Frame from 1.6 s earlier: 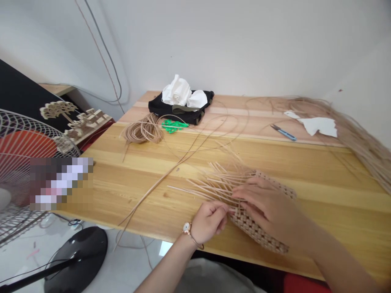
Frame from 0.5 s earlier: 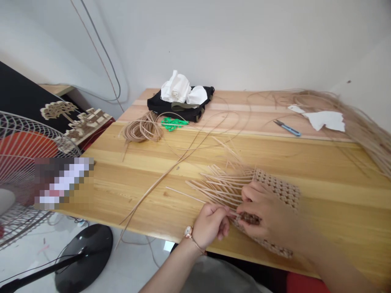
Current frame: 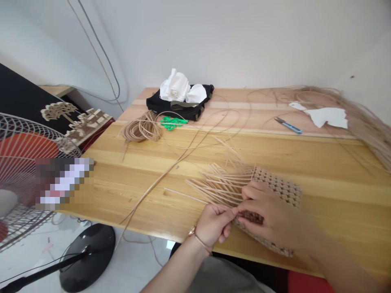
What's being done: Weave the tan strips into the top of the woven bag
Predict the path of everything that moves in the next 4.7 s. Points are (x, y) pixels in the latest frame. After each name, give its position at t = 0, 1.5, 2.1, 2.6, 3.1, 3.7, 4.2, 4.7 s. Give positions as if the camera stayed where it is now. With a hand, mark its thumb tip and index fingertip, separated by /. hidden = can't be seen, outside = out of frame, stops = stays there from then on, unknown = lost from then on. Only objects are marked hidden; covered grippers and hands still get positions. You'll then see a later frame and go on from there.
tan woven bag with loose strip ends: (266, 212) (263, 214) (266, 219) (265, 222) (264, 223) (264, 222) (263, 223) (261, 222)
left hand: (240, 208)/(236, 225) (237, 217)/(229, 220) (233, 221)/(227, 225) (229, 217)/(229, 216) (242, 220)/(240, 223) (231, 210)/(228, 217) (227, 209)/(225, 221) (218, 208)/(215, 215)
right hand: (242, 215)/(241, 220) (232, 215)/(237, 223) (247, 226)/(251, 229) (245, 216)/(242, 223) (242, 214)/(243, 219) (235, 216)/(236, 220) (240, 221)/(240, 229) (237, 220)/(237, 225)

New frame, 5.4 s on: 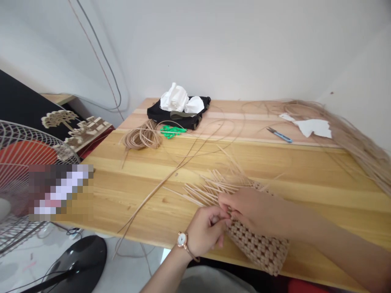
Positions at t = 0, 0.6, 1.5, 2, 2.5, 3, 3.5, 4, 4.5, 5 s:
left hand: (232, 219)/(230, 226) (238, 231)/(233, 232) (232, 219)/(230, 223) (232, 220)/(229, 223) (231, 221)/(227, 224) (234, 218)/(228, 225) (236, 219)/(228, 226) (230, 216)/(225, 219) (227, 214)/(225, 217) (234, 220)/(229, 218)
right hand: (235, 213)/(230, 218) (254, 200)/(250, 208) (237, 215)/(234, 220) (237, 217)/(237, 226) (236, 220)/(231, 220) (231, 212)/(229, 216) (230, 204)/(217, 215) (233, 210)/(231, 209) (237, 215)/(234, 218) (236, 216)/(233, 219)

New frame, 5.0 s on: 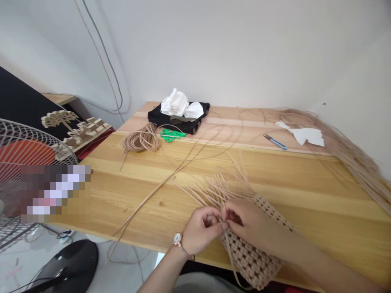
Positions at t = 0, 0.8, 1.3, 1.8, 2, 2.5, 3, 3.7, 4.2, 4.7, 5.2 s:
tan woven bag with loose strip ends: (255, 240) (258, 235) (259, 232) (260, 241) (260, 240) (261, 238) (260, 236) (258, 240) (260, 241) stops
left hand: (229, 224)/(225, 222) (227, 223)/(224, 228) (229, 224)/(226, 230) (239, 233)/(231, 235) (237, 232)/(230, 234) (235, 229)/(230, 234) (235, 228)/(230, 231) (235, 232)/(232, 237) (235, 232)/(231, 235) (236, 232)/(228, 237) (236, 232)/(225, 236)
right hand: (232, 221)/(229, 224) (222, 247)/(223, 244) (231, 253)/(228, 246) (230, 208)/(230, 210) (240, 183)/(238, 185) (241, 236)/(237, 240) (248, 244)/(244, 253) (236, 217)/(240, 223) (243, 219)/(238, 212) (233, 218)/(228, 216) (235, 223)/(231, 222)

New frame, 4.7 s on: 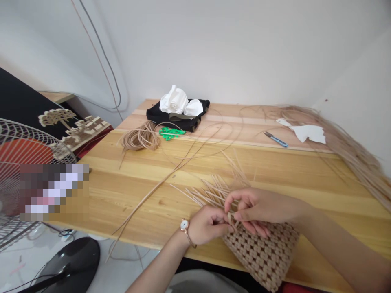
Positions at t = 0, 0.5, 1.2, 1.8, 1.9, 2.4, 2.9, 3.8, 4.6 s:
tan woven bag with loose strip ends: (261, 241) (261, 241) (259, 242) (259, 241) (259, 241) (260, 240) (259, 241) (259, 248) (259, 248)
left hand: (236, 231)/(228, 236) (236, 231)/(225, 234) (236, 230)/(229, 234) (239, 233)/(233, 235) (238, 232)/(233, 234) (226, 211)/(220, 235) (223, 213)/(219, 236) (210, 213)/(220, 232) (229, 224)/(224, 238)
right hand: (233, 217)/(228, 215) (235, 222)/(231, 220) (223, 204)/(217, 211) (219, 202)/(209, 203) (218, 201)/(208, 199) (219, 203)/(215, 199) (230, 218)/(234, 223) (232, 232)/(231, 236) (230, 229)/(228, 231)

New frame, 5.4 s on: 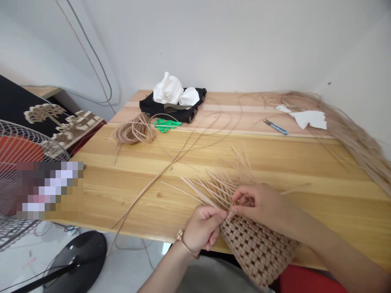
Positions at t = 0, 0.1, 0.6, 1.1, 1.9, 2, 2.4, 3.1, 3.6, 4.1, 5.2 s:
tan woven bag with loose strip ends: (259, 238) (259, 238) (260, 237) (262, 236) (259, 230) (258, 227) (254, 219) (257, 220) (258, 219) (260, 220) (261, 219)
left hand: (229, 211)/(225, 228) (229, 212)/(225, 228) (228, 212)/(223, 230) (229, 211)/(230, 225) (227, 209)/(227, 226) (227, 209)/(228, 225) (225, 206)/(226, 221) (240, 221)/(233, 223) (241, 224)/(234, 227) (240, 226)/(233, 231) (229, 209)/(221, 233)
right hand: (233, 209)/(234, 206) (232, 210)/(233, 205) (233, 212)/(232, 210) (234, 213)/(234, 212) (237, 195)/(232, 192) (238, 193)/(234, 190) (238, 207)/(237, 209) (237, 209)/(237, 217) (240, 205)/(240, 216) (244, 193)/(243, 202) (232, 209)/(230, 218)

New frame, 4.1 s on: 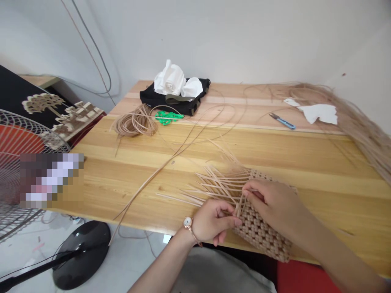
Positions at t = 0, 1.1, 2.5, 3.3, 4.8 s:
tan woven bag with loose strip ends: (264, 216) (265, 215) (266, 224) (269, 230) (270, 235)
left hand: (243, 221)/(235, 226) (231, 204)/(223, 228) (237, 208)/(235, 224) (239, 214)/(237, 230) (234, 216)/(229, 226)
right hand: (248, 189)/(246, 197) (235, 205)/(233, 213) (235, 213)/(234, 217) (245, 214)/(242, 227) (241, 226)/(243, 231)

